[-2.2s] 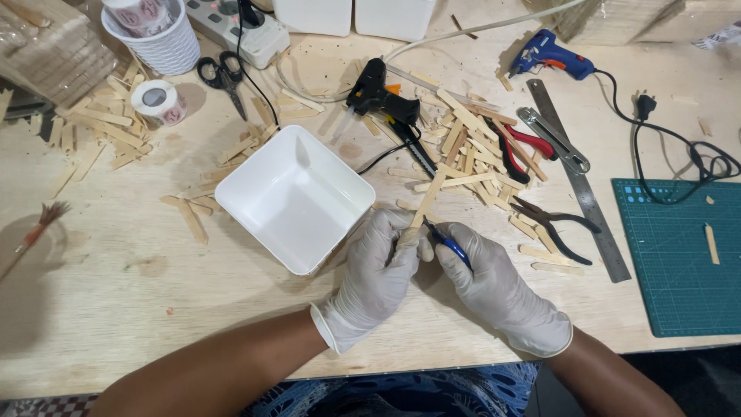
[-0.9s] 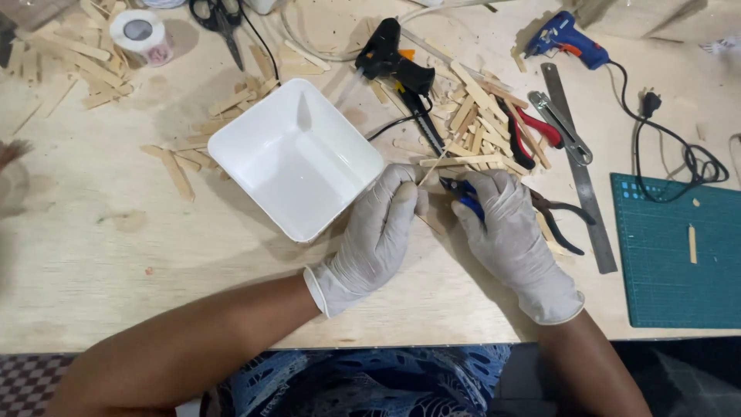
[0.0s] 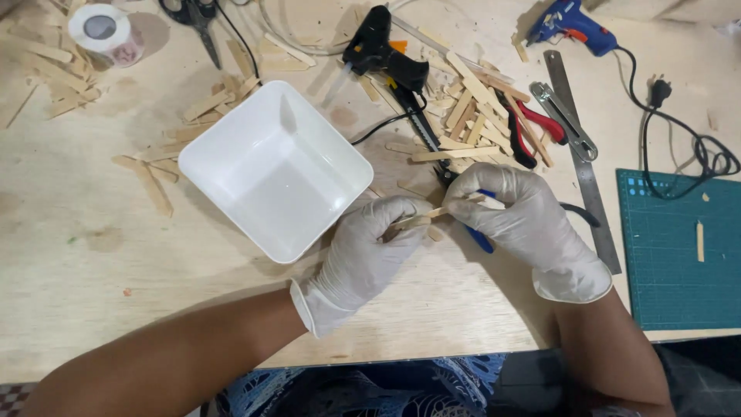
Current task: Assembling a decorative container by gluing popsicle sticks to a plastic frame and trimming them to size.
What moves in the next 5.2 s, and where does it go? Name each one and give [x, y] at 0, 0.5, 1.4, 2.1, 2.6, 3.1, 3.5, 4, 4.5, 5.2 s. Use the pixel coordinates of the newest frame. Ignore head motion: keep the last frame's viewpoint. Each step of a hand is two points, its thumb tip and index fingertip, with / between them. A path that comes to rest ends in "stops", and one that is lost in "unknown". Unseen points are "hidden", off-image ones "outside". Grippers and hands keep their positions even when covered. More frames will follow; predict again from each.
wooden popsicle stick: [438, 212] [440, 220] [438, 219] [438, 179] [445, 188] [434, 179] [439, 177] [424, 172] [416, 167] [411, 171]
blue-handled flush cutters: [469, 212] [469, 212] [469, 212] [469, 212] [469, 212] [469, 212] [479, 198] [473, 194] [441, 216] [434, 220]
left hand: [427, 227]/[424, 216] [434, 231]/[436, 216] [432, 224]/[436, 216] [411, 203]/[418, 202] [414, 209]/[423, 208] [404, 201]/[417, 201] [408, 205]/[417, 211] [397, 210]/[412, 194] [387, 208]/[395, 208] [387, 216]/[396, 213]
right hand: [440, 211]/[446, 201] [442, 209]/[435, 201] [440, 206]/[434, 208] [663, 119]/[515, 75] [586, 116]/[506, 149] [457, 242]/[502, 182] [481, 225]/[504, 187] [500, 221]/[461, 186] [466, 236]/[432, 221] [457, 238]/[432, 233]

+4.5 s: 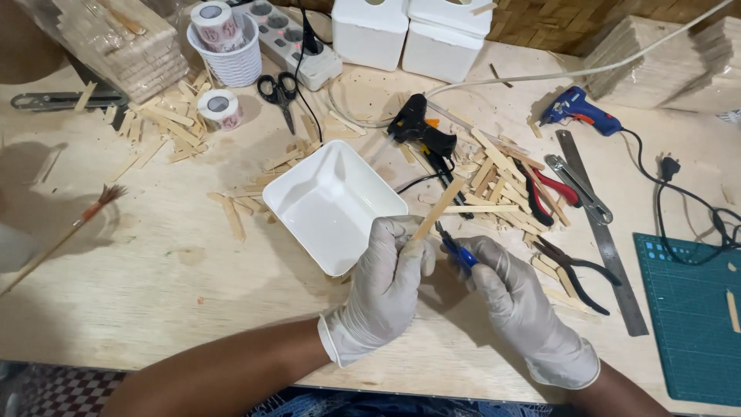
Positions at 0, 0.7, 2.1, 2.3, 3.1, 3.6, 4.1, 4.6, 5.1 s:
wooden popsicle stick: [438, 210] [434, 212] [440, 221] [437, 224] [445, 227] [440, 222] stops
left hand: [414, 239]/[420, 242] [414, 244]/[421, 244] [418, 248]/[420, 255] [419, 248]/[426, 259] [424, 247]/[434, 262] [423, 243]/[428, 264] [424, 239]/[430, 258] stops
right hand: [478, 270]/[451, 259] [471, 273]/[451, 272] [461, 272]/[451, 243] [458, 274]/[461, 243] [468, 272]/[450, 249] [463, 273]/[452, 254] [459, 269]/[447, 241] [451, 269]/[448, 233] [456, 268]/[444, 243]

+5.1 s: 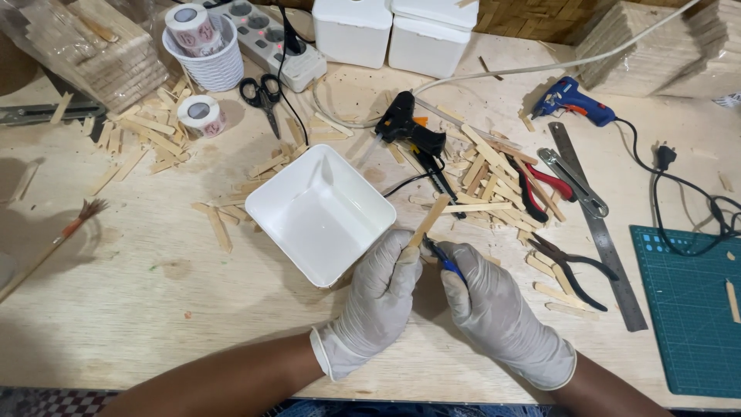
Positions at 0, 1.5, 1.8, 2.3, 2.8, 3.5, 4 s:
wooden popsicle stick: [426, 224] [455, 151] [463, 172] [471, 176] [479, 185] stops
blue-handled flush cutters: [446, 261] [480, 223] [483, 225] [480, 233] stops
left hand: [413, 248]/[421, 266] [436, 186]/[456, 197] [434, 182]/[449, 199] [450, 201]/[457, 200] [457, 205]/[461, 199] [457, 203]/[465, 203] [461, 207]/[468, 210]
right hand: [448, 274]/[435, 247] [477, 233]/[477, 224] [488, 234]/[481, 231] [480, 242]/[472, 220] [487, 237]/[478, 218] stops

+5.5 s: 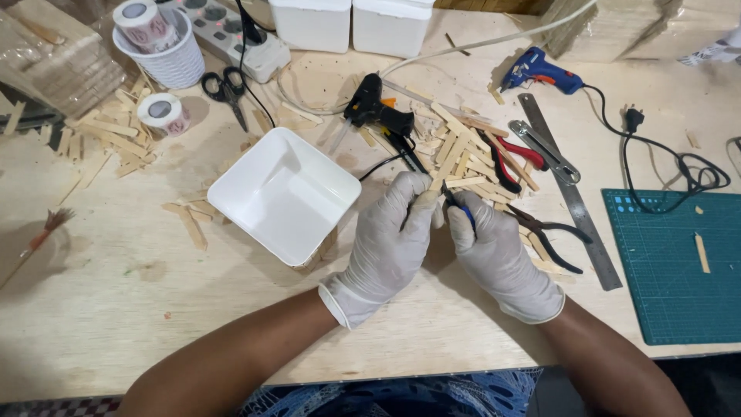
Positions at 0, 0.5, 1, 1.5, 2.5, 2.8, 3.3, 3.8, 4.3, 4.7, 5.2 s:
wooden popsicle stick: [448, 164] [438, 159] [421, 139] [438, 150] [439, 155] [447, 157] [455, 162] [453, 165] [451, 166] [457, 167] [442, 163]
blue-handled flush cutters: [459, 207] [443, 210] [442, 210] [451, 208] [463, 203] [457, 204] [461, 210] [462, 210] [464, 215] [463, 214] [459, 213]
left hand: [429, 189]/[436, 198] [414, 181]/[427, 196] [405, 171]/[417, 172] [415, 180]/[420, 178] [416, 180]/[426, 174] [428, 181]/[440, 194] [435, 189]/[446, 204] [435, 192]/[448, 200] [434, 194]/[447, 195] [437, 197]/[451, 204] [413, 175]/[433, 194]
right hand: [451, 209]/[451, 204] [432, 210]/[431, 226] [424, 225]/[430, 223] [444, 213]/[447, 211] [451, 209]/[452, 190] [455, 215]/[456, 198] [456, 210]/[448, 200] [455, 211]/[448, 202] [454, 210]/[450, 203] [456, 214]/[452, 212] [447, 212]/[463, 201]

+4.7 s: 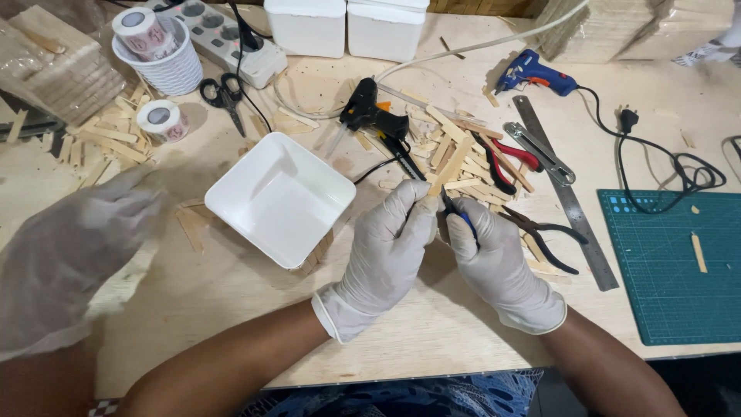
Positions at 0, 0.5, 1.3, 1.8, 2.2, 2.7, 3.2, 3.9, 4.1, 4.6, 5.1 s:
wooden popsicle stick: [449, 168] [434, 164] [445, 159] [446, 161] [450, 165] [451, 173] [452, 177] [439, 164] stops
left hand: [430, 198]/[443, 204] [406, 176]/[426, 195] [422, 182]/[426, 196] [425, 185]/[428, 194] [429, 193]/[431, 200] [430, 196]/[428, 209] [432, 201]/[428, 215] [417, 188]/[419, 196] [409, 182]/[412, 185] [416, 190]/[415, 199] [415, 187]/[413, 201]
right hand: [451, 215]/[447, 213] [441, 213]/[457, 202] [449, 214]/[459, 200] [450, 215]/[461, 200] [445, 216]/[448, 193] [452, 217]/[447, 202] [455, 219]/[453, 217] [439, 218]/[457, 215] stops

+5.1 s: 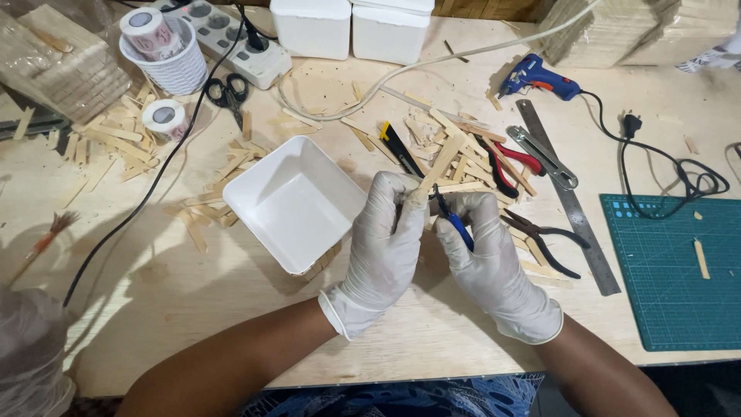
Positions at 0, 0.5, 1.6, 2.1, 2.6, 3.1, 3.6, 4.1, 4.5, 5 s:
wooden popsicle stick: [439, 166] [437, 166] [451, 175] [450, 171] [441, 169] [428, 183] [473, 204] [483, 211] [444, 172] [431, 165]
blue-handled flush cutters: [453, 218] [451, 218] [457, 217] [449, 211] [450, 215] [489, 202] [514, 206] [524, 221] [492, 206] [477, 194]
left hand: [420, 189]/[418, 202] [419, 187]/[417, 203] [429, 201]/[427, 204] [424, 198]/[422, 198] [415, 188]/[418, 185] [413, 183]/[434, 191] [448, 205]/[449, 202] [457, 217]/[458, 207] [426, 198]/[435, 195] [420, 194]/[434, 198]
right hand: [441, 220]/[455, 215] [440, 221]/[452, 213] [447, 221]/[446, 223] [441, 220]/[439, 234] [438, 221]/[453, 216] [458, 203]/[472, 187] [472, 198]/[475, 199] [486, 204]/[489, 208] [478, 200]/[469, 182] [482, 175]/[446, 185]

